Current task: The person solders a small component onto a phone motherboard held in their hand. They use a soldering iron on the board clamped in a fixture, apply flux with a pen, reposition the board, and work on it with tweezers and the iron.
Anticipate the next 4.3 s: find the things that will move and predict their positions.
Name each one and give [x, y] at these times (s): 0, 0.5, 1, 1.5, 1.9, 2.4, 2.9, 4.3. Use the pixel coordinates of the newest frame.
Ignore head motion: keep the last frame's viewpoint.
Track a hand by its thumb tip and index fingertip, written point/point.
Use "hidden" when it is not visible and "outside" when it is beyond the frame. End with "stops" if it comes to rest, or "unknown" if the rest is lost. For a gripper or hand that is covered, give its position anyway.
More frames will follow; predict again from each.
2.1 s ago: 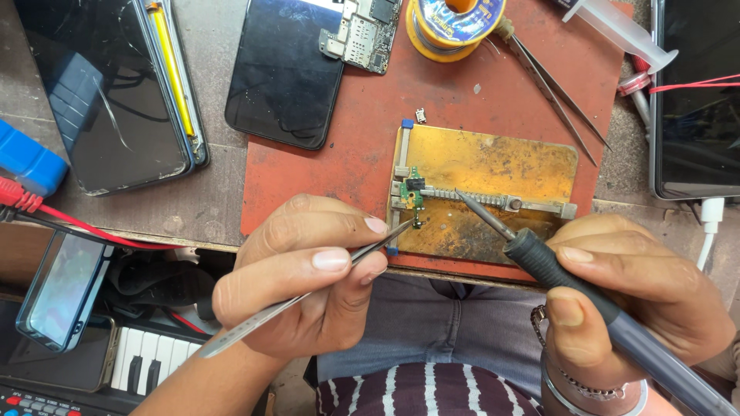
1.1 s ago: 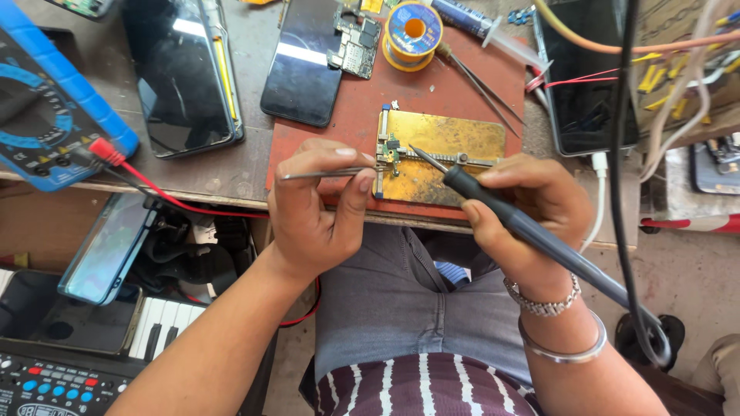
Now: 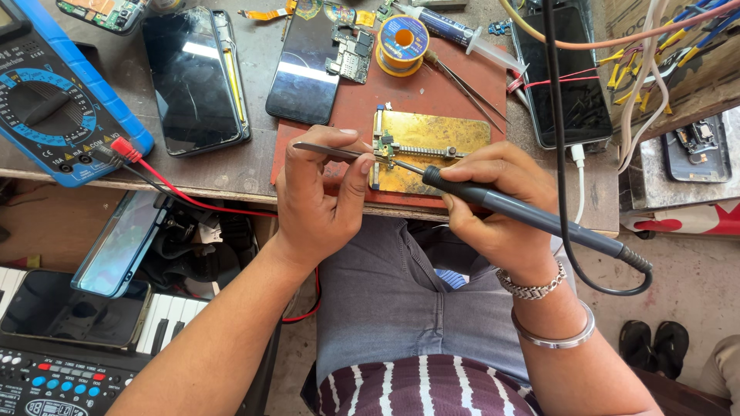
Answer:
grey soldering iron: [518, 209] [520, 210] [519, 209] [517, 207] [532, 202] [533, 188] [524, 189] [522, 195]
right hand: [450, 192]/[451, 172] [450, 191]/[450, 172] [450, 191]/[451, 171] [450, 192]/[451, 171] [460, 193]/[466, 169] [468, 174]/[480, 151] [456, 175]/[466, 158] [454, 178]/[463, 164]

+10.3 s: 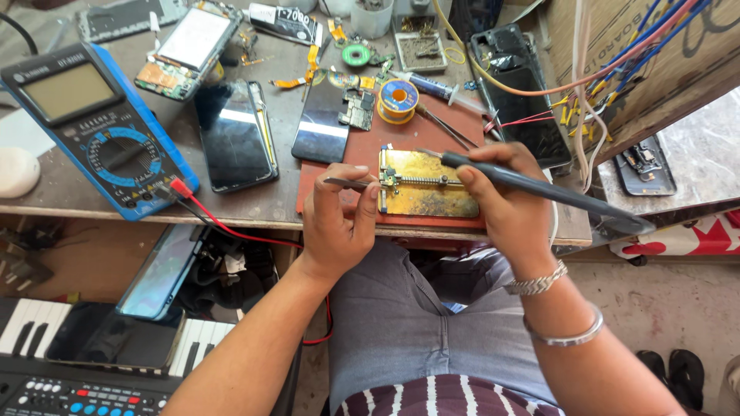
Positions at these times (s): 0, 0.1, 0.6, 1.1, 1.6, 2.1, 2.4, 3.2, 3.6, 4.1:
grey soldering iron: [530, 185] [507, 157] [445, 26] [468, 0] outside outside outside hidden hidden hidden
right hand: [465, 172]/[477, 158] [457, 149]/[468, 129] [422, 25]/[425, 11] outside outside [418, 56]/[424, 25] [428, 164]/[430, 153] [447, 183]/[443, 171] [446, 181]/[444, 163] [445, 186]/[448, 168]

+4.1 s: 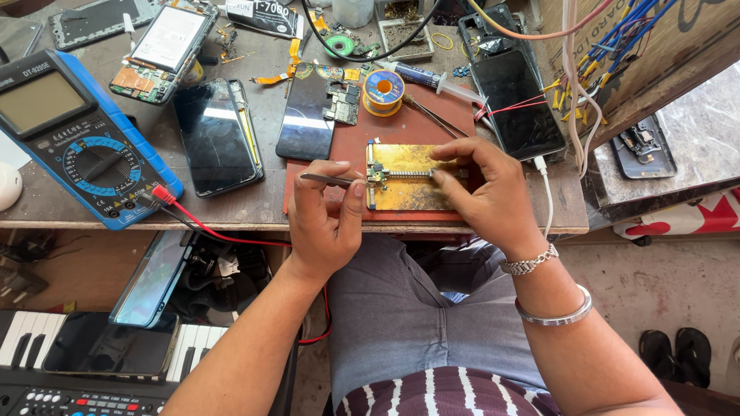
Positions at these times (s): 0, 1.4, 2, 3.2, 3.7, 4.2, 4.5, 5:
silver tweezers: [333, 180] [334, 180] [338, 180] [337, 179] [336, 179] [311, 165] [376, 175] [372, 173]
small green circuit board: [377, 174] [377, 174] [379, 174] [381, 174] [392, 175] [424, 172] [443, 150] [454, 140]
left hand: [358, 184]/[341, 165] [359, 183]/[342, 164] [362, 184]/[345, 166] [362, 183]/[345, 165] [361, 183]/[344, 165] [333, 179]/[329, 158] [376, 193]/[363, 172] [388, 208]/[364, 175]
right hand: [440, 176]/[442, 157] [441, 179]/[439, 156] [399, 178]/[391, 154] [394, 195]/[406, 185] [405, 190]/[414, 176] [428, 161]/[440, 158] [450, 135]/[452, 139] [458, 128]/[456, 129]

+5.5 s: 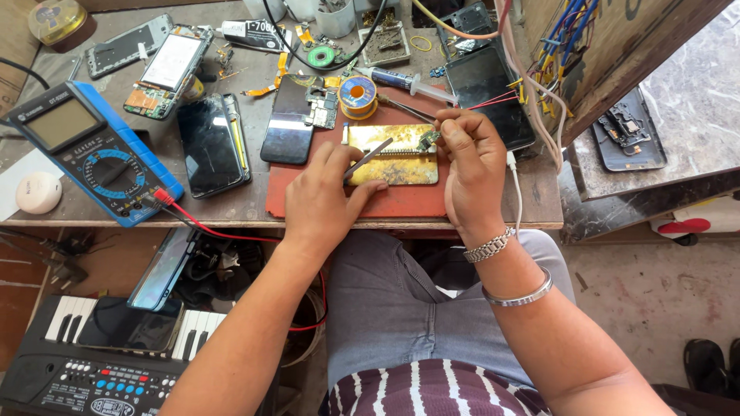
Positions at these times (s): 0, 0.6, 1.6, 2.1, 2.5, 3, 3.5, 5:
silver tweezers: [365, 159] [348, 146] [392, 193] [466, 146] [457, 147] [465, 158] [474, 156] [472, 189]
small green circuit board: [428, 141] [404, 160] [389, 190] [386, 193] [379, 192] [371, 190] [367, 200] [374, 205]
left hand: [385, 183]/[356, 160] [363, 161]/[345, 149] [389, 203]/[372, 186] [380, 183]/[369, 165] [388, 190]/[380, 167] [363, 183]/[359, 172] [361, 206]/[360, 188] [366, 217]/[364, 213]
right hand: [450, 127]/[449, 128] [415, 155]/[423, 154] [408, 212]/[411, 186] [492, 141]/[479, 139] [484, 140]/[471, 140] [483, 149]/[488, 152] [485, 157]/[475, 146] [448, 190]/[457, 178]

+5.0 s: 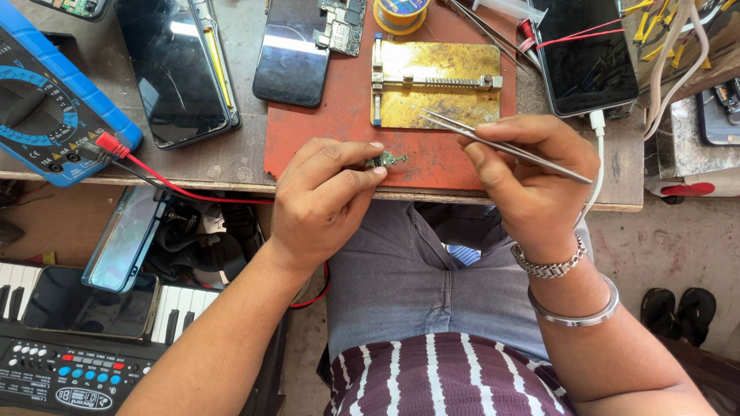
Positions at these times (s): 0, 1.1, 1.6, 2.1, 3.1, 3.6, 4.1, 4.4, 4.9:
silver tweezers: [506, 147] [458, 202] [460, 206] [456, 204] [459, 196] [457, 197] [457, 195] [453, 197] [454, 207]
left hand: [376, 173]/[376, 170] [396, 168]/[388, 141] [391, 165]/[384, 131] [388, 161]/[380, 135] [393, 163]/[387, 119] [390, 162]/[381, 121] [390, 161]/[379, 122] [388, 161]/[375, 114] [383, 160]/[375, 112]
right hand: [476, 146]/[490, 132] [436, 187]/[451, 185] [435, 188]/[452, 191] [433, 188]/[449, 187] [432, 180]/[448, 182] [431, 179]/[448, 182] [429, 177]/[447, 180] [428, 180]/[445, 183] [433, 188]/[446, 190]

